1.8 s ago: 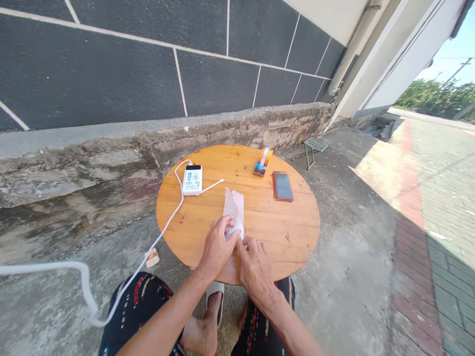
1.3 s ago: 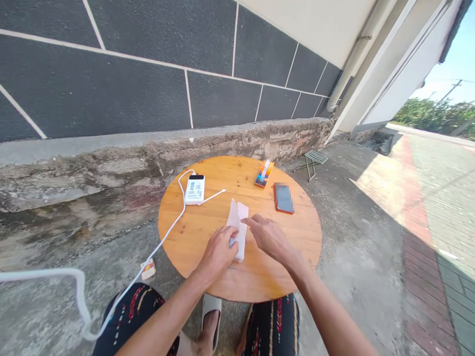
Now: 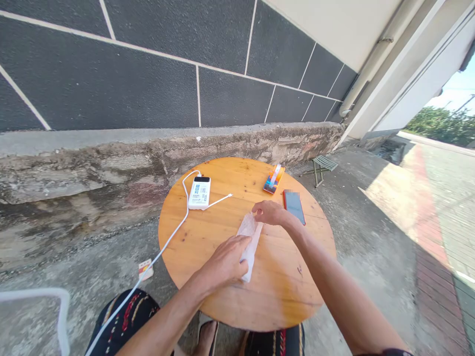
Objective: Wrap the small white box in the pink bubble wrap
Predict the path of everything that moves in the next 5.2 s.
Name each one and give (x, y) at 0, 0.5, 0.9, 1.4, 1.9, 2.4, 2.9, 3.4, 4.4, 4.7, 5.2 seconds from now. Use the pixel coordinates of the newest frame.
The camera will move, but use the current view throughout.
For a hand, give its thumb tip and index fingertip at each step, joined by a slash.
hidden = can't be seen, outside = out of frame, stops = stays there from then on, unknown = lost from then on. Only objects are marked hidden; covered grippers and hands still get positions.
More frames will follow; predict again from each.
pink bubble wrap sheet: (249, 244) (250, 246) (249, 245) (250, 245) (251, 245) (250, 258) (248, 262) (247, 261) (242, 269) (244, 268) (246, 267)
small white box with red logo: hidden hidden hidden (244, 263) (246, 272) (247, 283) (248, 285) (245, 282) stops
left hand: (241, 263)/(254, 252) (242, 261)/(249, 256) (241, 261)/(251, 250) (241, 261)/(254, 256) (246, 260)/(251, 262) (243, 279)/(252, 276) (249, 267)/(249, 279) (248, 265)/(246, 281) (227, 263)/(225, 266) (231, 266)/(234, 262) (239, 257)/(232, 272)
right hand: (256, 218)/(252, 214) (255, 212)/(256, 218) (265, 233)/(259, 229) (265, 253)/(255, 247) (247, 291)/(246, 261) (254, 300)/(247, 274) (253, 290)/(248, 271) (247, 289)/(246, 269) (244, 300)/(244, 274) stops

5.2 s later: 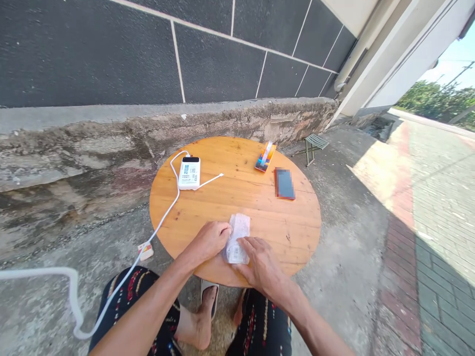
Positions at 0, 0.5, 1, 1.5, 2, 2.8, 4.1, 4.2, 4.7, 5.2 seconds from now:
pink bubble wrap sheet: (238, 237) (237, 232) (240, 231) (235, 247) (236, 245) (236, 253) (236, 254) (234, 255) (229, 250) (236, 249)
small white box with red logo: (237, 251) (237, 237) (240, 233) (235, 249) (236, 247) (235, 254) (236, 255) (234, 256) (229, 250) (236, 249)
left hand: (231, 229)/(226, 242) (235, 229)/(237, 231) (235, 224)/(234, 232) (232, 255)/(239, 244) (231, 255)/(237, 245) (228, 261)/(236, 251) (231, 258)/(236, 248) (231, 257)/(236, 246) (230, 254)/(233, 239) (228, 256)/(229, 236)

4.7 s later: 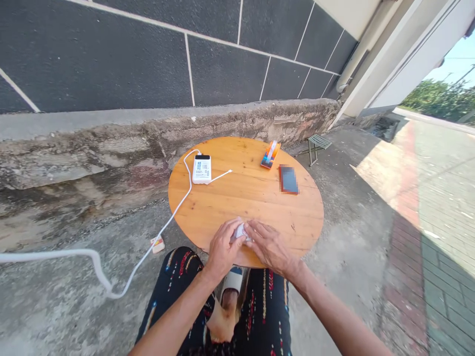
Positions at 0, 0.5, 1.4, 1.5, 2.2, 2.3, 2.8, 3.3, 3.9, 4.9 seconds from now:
pink bubble wrap sheet: (241, 232) (247, 232) (254, 220) (254, 220) (257, 220) (257, 221) (256, 221) stops
small white box with red logo: (241, 232) (247, 232) (254, 220) (254, 220) (257, 220) (257, 221) (256, 221) stops
left hand: (243, 236)/(244, 223) (240, 238)/(241, 221) (245, 229)/(242, 201) (239, 222)/(233, 199) (249, 225)/(242, 201) (251, 225)/(244, 201) (249, 227)/(246, 202) (246, 226)/(246, 201) (244, 228)/(245, 201) (250, 225)/(249, 208)
right hand: (249, 242)/(241, 229) (254, 250)/(261, 218) (259, 235)/(270, 209) (261, 235)/(271, 209) (258, 231)/(267, 207) (259, 231)/(265, 207) (259, 232)/(266, 208) (260, 233)/(268, 209) (256, 232)/(263, 209) (274, 225)/(270, 223)

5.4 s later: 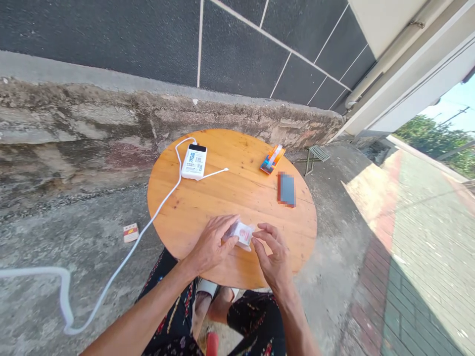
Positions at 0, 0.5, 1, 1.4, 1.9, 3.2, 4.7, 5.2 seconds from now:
pink bubble wrap sheet: (242, 235) (239, 234) (238, 235) (241, 235) (245, 229) (246, 211) (254, 216) (253, 216)
small white box with red logo: (242, 234) (238, 233) (237, 235) (238, 237) (239, 237) (237, 224) (245, 220) (245, 220)
left hand: (235, 237)/(240, 217) (235, 238)/(240, 219) (233, 240)/(241, 218) (232, 243)/(243, 218) (227, 243)/(241, 216) (231, 237)/(235, 213) (242, 204)/(242, 208) (239, 210)/(235, 208)
right hand: (257, 240)/(253, 237) (249, 235)/(245, 233) (253, 228)/(250, 231) (256, 223)/(253, 227) (266, 208)/(263, 213) (271, 176)/(270, 181) (277, 207)/(276, 215) (279, 209)/(278, 217)

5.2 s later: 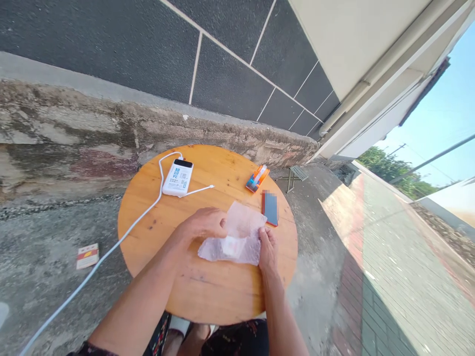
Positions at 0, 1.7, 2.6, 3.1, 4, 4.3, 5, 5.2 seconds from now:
pink bubble wrap sheet: (237, 236) (217, 250) (217, 250) (218, 249) (219, 244) stops
small white box with red logo: (232, 247) (232, 247) (232, 247) (232, 247) (253, 242) (268, 248) stops
right hand: (262, 229)/(261, 237) (239, 256)/(234, 240) (248, 227)/(242, 221) (251, 238)/(246, 229) (252, 248)/(254, 228) (271, 253)/(272, 235) (246, 265)/(241, 251) (234, 252)/(230, 235)

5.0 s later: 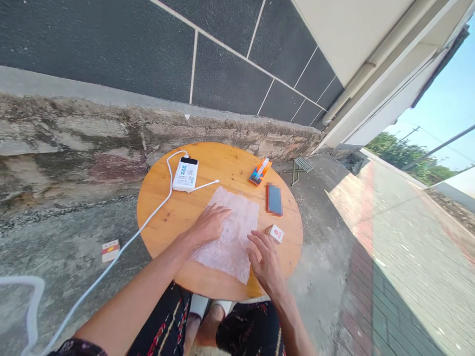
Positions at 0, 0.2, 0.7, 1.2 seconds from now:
left hand: (218, 224)/(235, 214) (217, 222)/(234, 212) (216, 229)/(229, 215) (203, 237)/(215, 232)
right hand: (253, 249)/(248, 237) (242, 238)/(237, 223) (252, 241)/(247, 232) (233, 244)/(229, 235)

